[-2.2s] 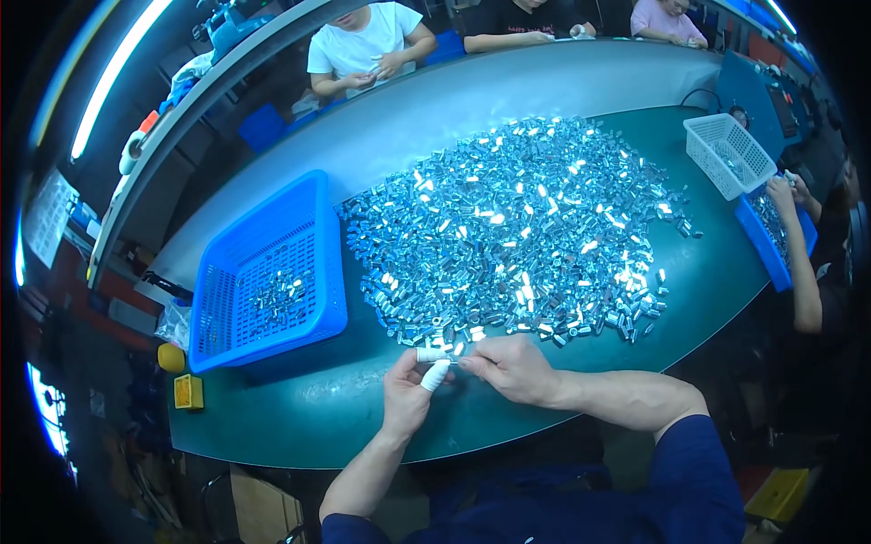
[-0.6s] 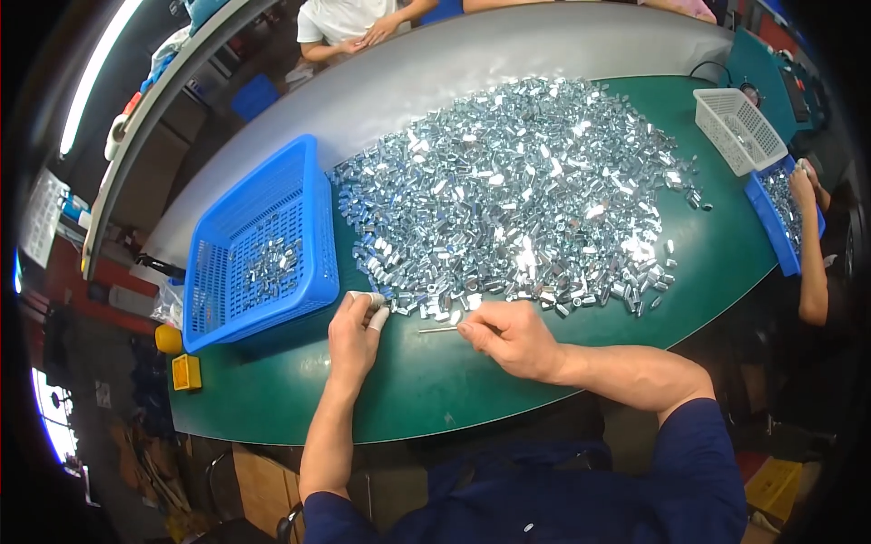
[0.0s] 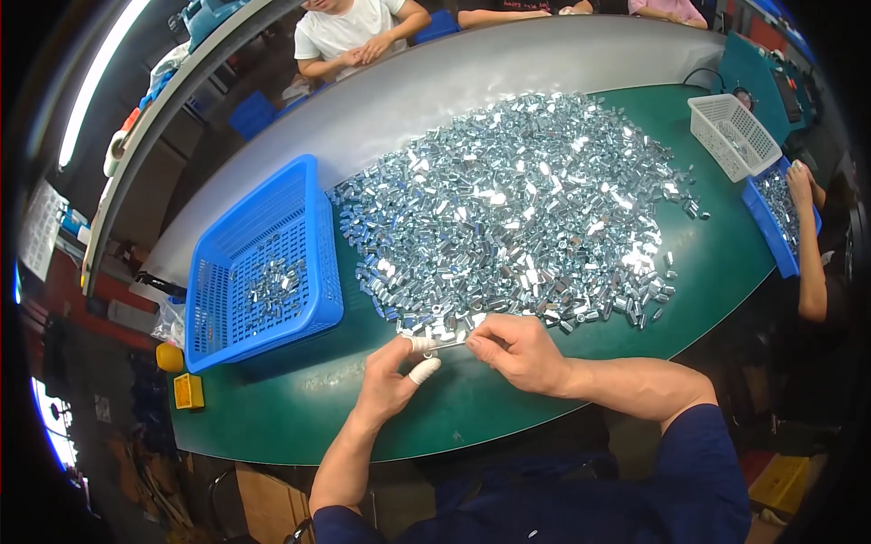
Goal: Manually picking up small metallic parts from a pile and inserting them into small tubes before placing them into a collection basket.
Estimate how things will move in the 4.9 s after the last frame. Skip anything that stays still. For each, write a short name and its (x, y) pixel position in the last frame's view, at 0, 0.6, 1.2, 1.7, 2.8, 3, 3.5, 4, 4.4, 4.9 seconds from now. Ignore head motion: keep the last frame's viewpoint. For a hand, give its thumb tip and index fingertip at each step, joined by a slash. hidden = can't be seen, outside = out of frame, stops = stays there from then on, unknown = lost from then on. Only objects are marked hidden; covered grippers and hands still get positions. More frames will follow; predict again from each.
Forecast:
thin metal rod: (450, 345) (452, 348) (453, 363) (455, 362) (442, 356) (443, 361) (444, 351) (446, 338) (452, 355) (457, 361)
small metal tube: (429, 352) (429, 353) (445, 365) (446, 366) hidden hidden hidden hidden hidden hidden
small metal tube: hidden hidden hidden hidden hidden hidden (394, 326) (419, 344) (435, 357) (445, 362)
left hand: (435, 362)/(429, 346) (438, 365)/(429, 343) (448, 372)/(444, 355) (451, 376)/(447, 357) (293, 305)/(280, 291) (372, 334)/(367, 318) (395, 334)/(387, 324) (417, 352)/(411, 343) (433, 365)/(429, 356) (445, 372)/(440, 358)
right hand: (471, 343)/(475, 347) (470, 347)/(482, 352) (463, 364)/(473, 360) (462, 360)/(466, 361) (464, 349)/(469, 350) (465, 352)/(473, 355) (466, 343)/(472, 344) (469, 334)/(473, 332) (471, 354)/(481, 353) (467, 355)/(479, 359)

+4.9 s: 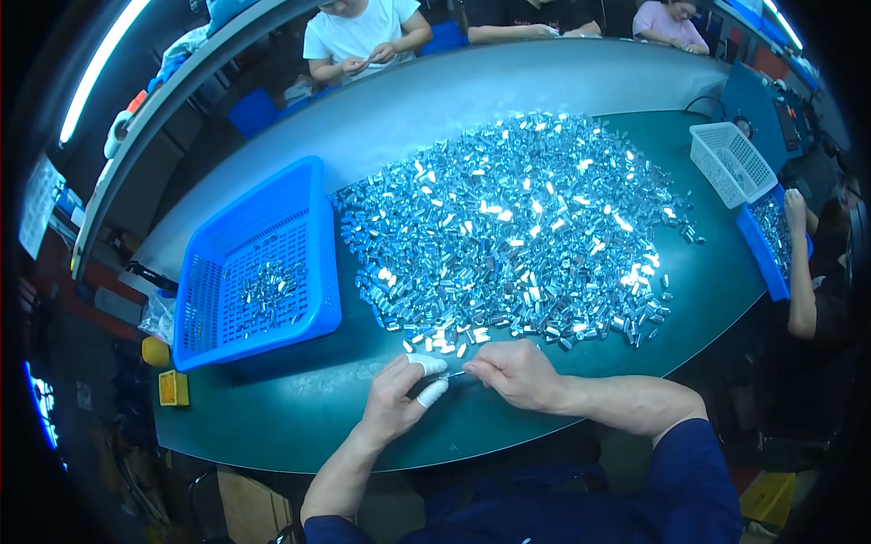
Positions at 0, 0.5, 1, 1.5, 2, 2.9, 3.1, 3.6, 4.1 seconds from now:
thin metal rod: (457, 374) (455, 372) (447, 366) (446, 369) (447, 374) (437, 359) (436, 360) (436, 364) (446, 361)
left hand: (444, 385)/(440, 371) (443, 383)/(438, 371) (386, 363)/(386, 354) (385, 359)/(385, 339) (414, 375)/(412, 356) (404, 366)/(401, 354) (405, 367)/(402, 358) (410, 379)/(409, 369) (415, 374)/(419, 359)
right hand: (467, 369)/(478, 373) (464, 369)/(472, 372) (469, 367)/(485, 374) (467, 367)/(483, 374) (466, 372)/(481, 376) (453, 356)/(466, 359) (454, 357)/(467, 360) (450, 358)/(462, 360) (457, 353)/(468, 357)

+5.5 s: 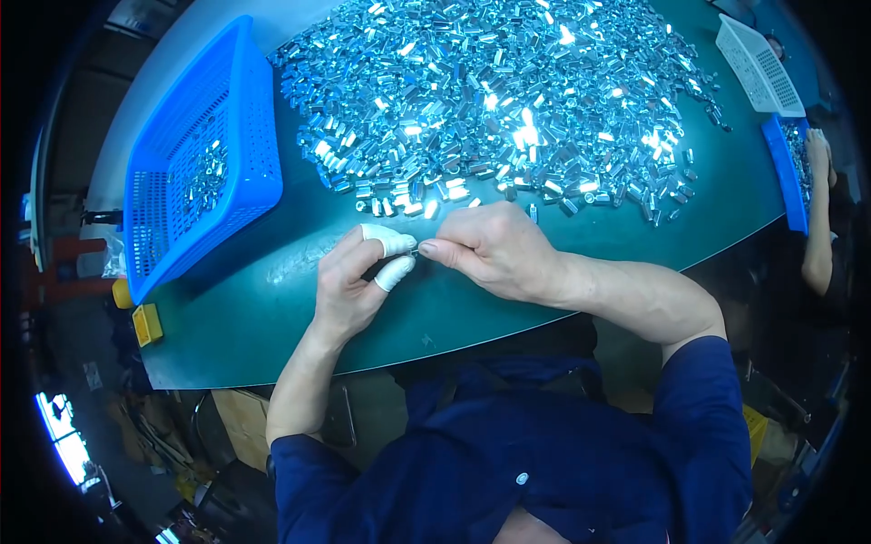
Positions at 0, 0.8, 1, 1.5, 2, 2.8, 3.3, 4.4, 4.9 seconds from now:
thin metal rod: (415, 250) (411, 231) (411, 231) (412, 221) (413, 233) (420, 236) (415, 227) stops
small metal tube: hidden hidden (372, 211) (379, 230) (392, 239) (398, 239) (369, 231) hidden hidden
small metal tube: hidden hidden hidden hidden hidden hidden hidden (388, 223) (401, 234)
left hand: (412, 264)/(408, 243) (316, 223)/(307, 189) (365, 224)/(362, 202) (376, 237)/(366, 217) (393, 248)/(391, 231) (401, 248)/(390, 228) (364, 239)/(354, 226) (383, 230)/(375, 216) (402, 244)/(393, 230)
right hand: (429, 252)/(443, 250) (445, 229)/(447, 223) (442, 227)/(443, 222) (439, 219)/(439, 214) (433, 233)/(448, 235) (438, 242)/(440, 237) (442, 227)/(449, 228) (448, 214)/(446, 212) (442, 221)/(444, 220)

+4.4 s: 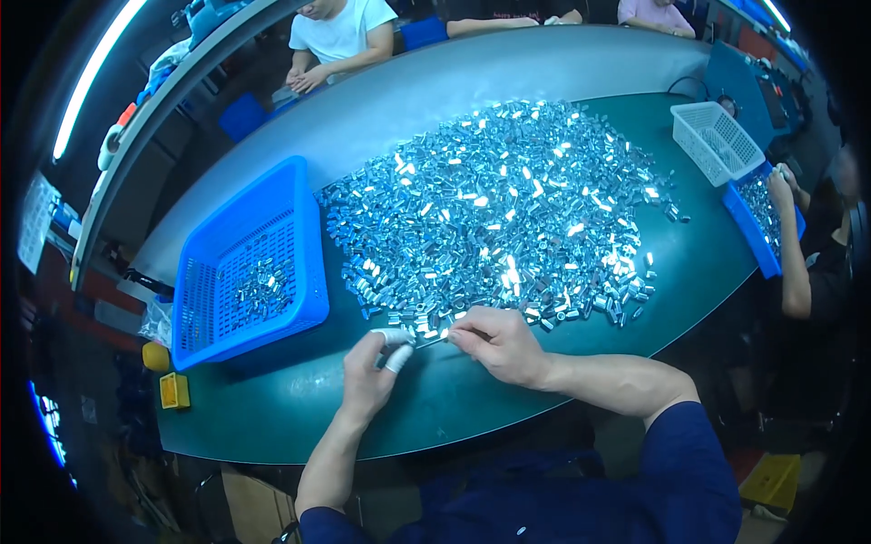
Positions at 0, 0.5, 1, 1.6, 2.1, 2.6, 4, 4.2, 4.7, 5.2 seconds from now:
small metal tube: (410, 344) (420, 353) (420, 352) (429, 357) (430, 361) hidden hidden hidden hidden hidden
left hand: (406, 349)/(400, 338) (420, 360)/(414, 350) (421, 362)/(416, 353) (428, 366)/(423, 356) (428, 369)/(422, 359) (267, 301)/(258, 288) (418, 360)/(413, 350) (424, 365)/(421, 354) (422, 365)/(418, 355) (418, 360)/(411, 352)
right hand: (454, 336)/(453, 335) (450, 342)/(452, 341) (450, 350)/(462, 359) (445, 357)/(452, 357) (447, 358)/(454, 360) (451, 336)/(458, 352) (448, 348)/(450, 345) (443, 350)/(457, 353) (438, 361)/(442, 352) (430, 354)/(439, 350)

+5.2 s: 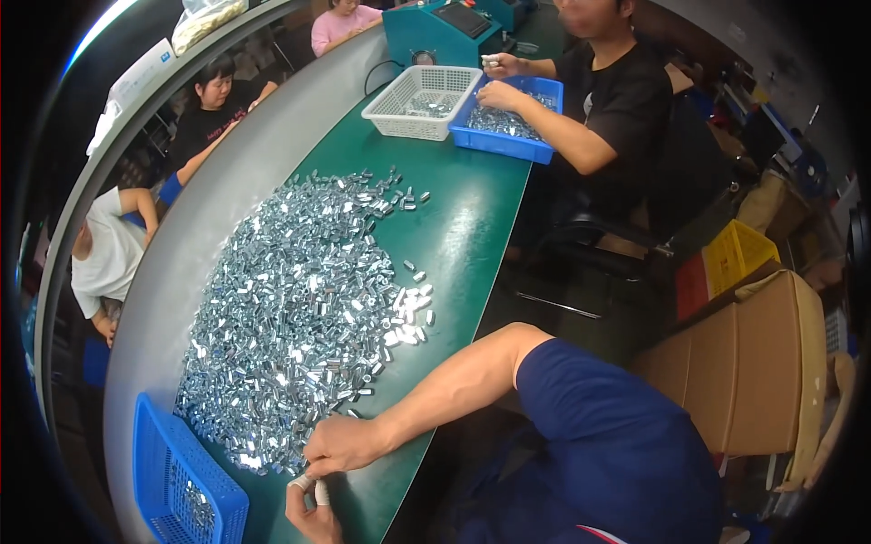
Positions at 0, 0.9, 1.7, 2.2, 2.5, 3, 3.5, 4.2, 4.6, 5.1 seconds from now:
small metal tube: hidden hidden (297, 477) (314, 473) (318, 479) (316, 477) hidden hidden hidden hidden
small metal tube: hidden hidden hidden hidden hidden hidden hidden (265, 483) (286, 492) (311, 482)
left hand: (322, 481)/(315, 479) (262, 490)/(247, 479) (300, 482)/(288, 478) (320, 480)/(308, 475) (325, 482)/(314, 479) (320, 481)/(312, 480) (290, 504)/(283, 504) (270, 488)/(255, 479) (293, 496)/(279, 493) (317, 486)/(304, 485)
right hand: (318, 475)/(325, 465) (313, 464)/(325, 457) (308, 452)/(313, 448) (314, 461)/(328, 452) (320, 475)/(335, 462) (327, 474)/(328, 463) (305, 468)/(316, 458) (314, 467)/(322, 459) (316, 462)/(323, 456) (310, 461)/(317, 453)

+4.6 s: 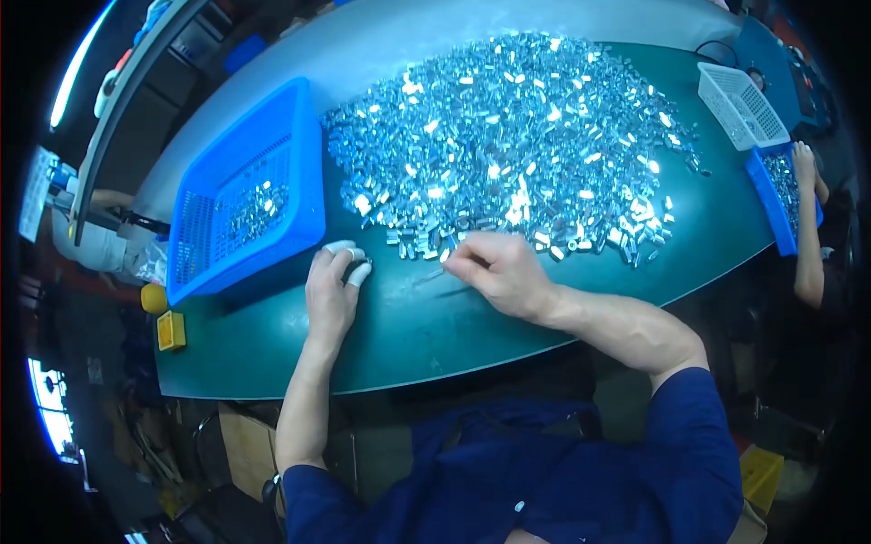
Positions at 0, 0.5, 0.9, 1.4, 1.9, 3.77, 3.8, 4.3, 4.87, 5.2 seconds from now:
thin metal rod: (430, 277) (428, 267) (428, 268) (423, 280) (420, 272) (422, 279) (422, 280) (413, 282) stops
small metal tube: (366, 260) (410, 274) (413, 275) (415, 282) hidden hidden hidden hidden hidden hidden
left hand: (368, 269)/(359, 256) (412, 283)/(402, 271) (415, 282)/(405, 272) (416, 289)/(407, 280) (329, 234)/(319, 221) (413, 291)/(402, 278) (414, 292)/(403, 279) (398, 290)/(391, 276) (381, 256)/(382, 233) (381, 263)/(377, 248)
right hand: (448, 263)/(458, 263) (447, 257)/(457, 256) (443, 258)/(455, 260) (436, 271)/(452, 273) (440, 266)/(453, 267) (440, 276)/(454, 273) (439, 279)/(452, 275) (430, 289)/(444, 283) (436, 279)/(449, 277) (438, 277)/(447, 274)

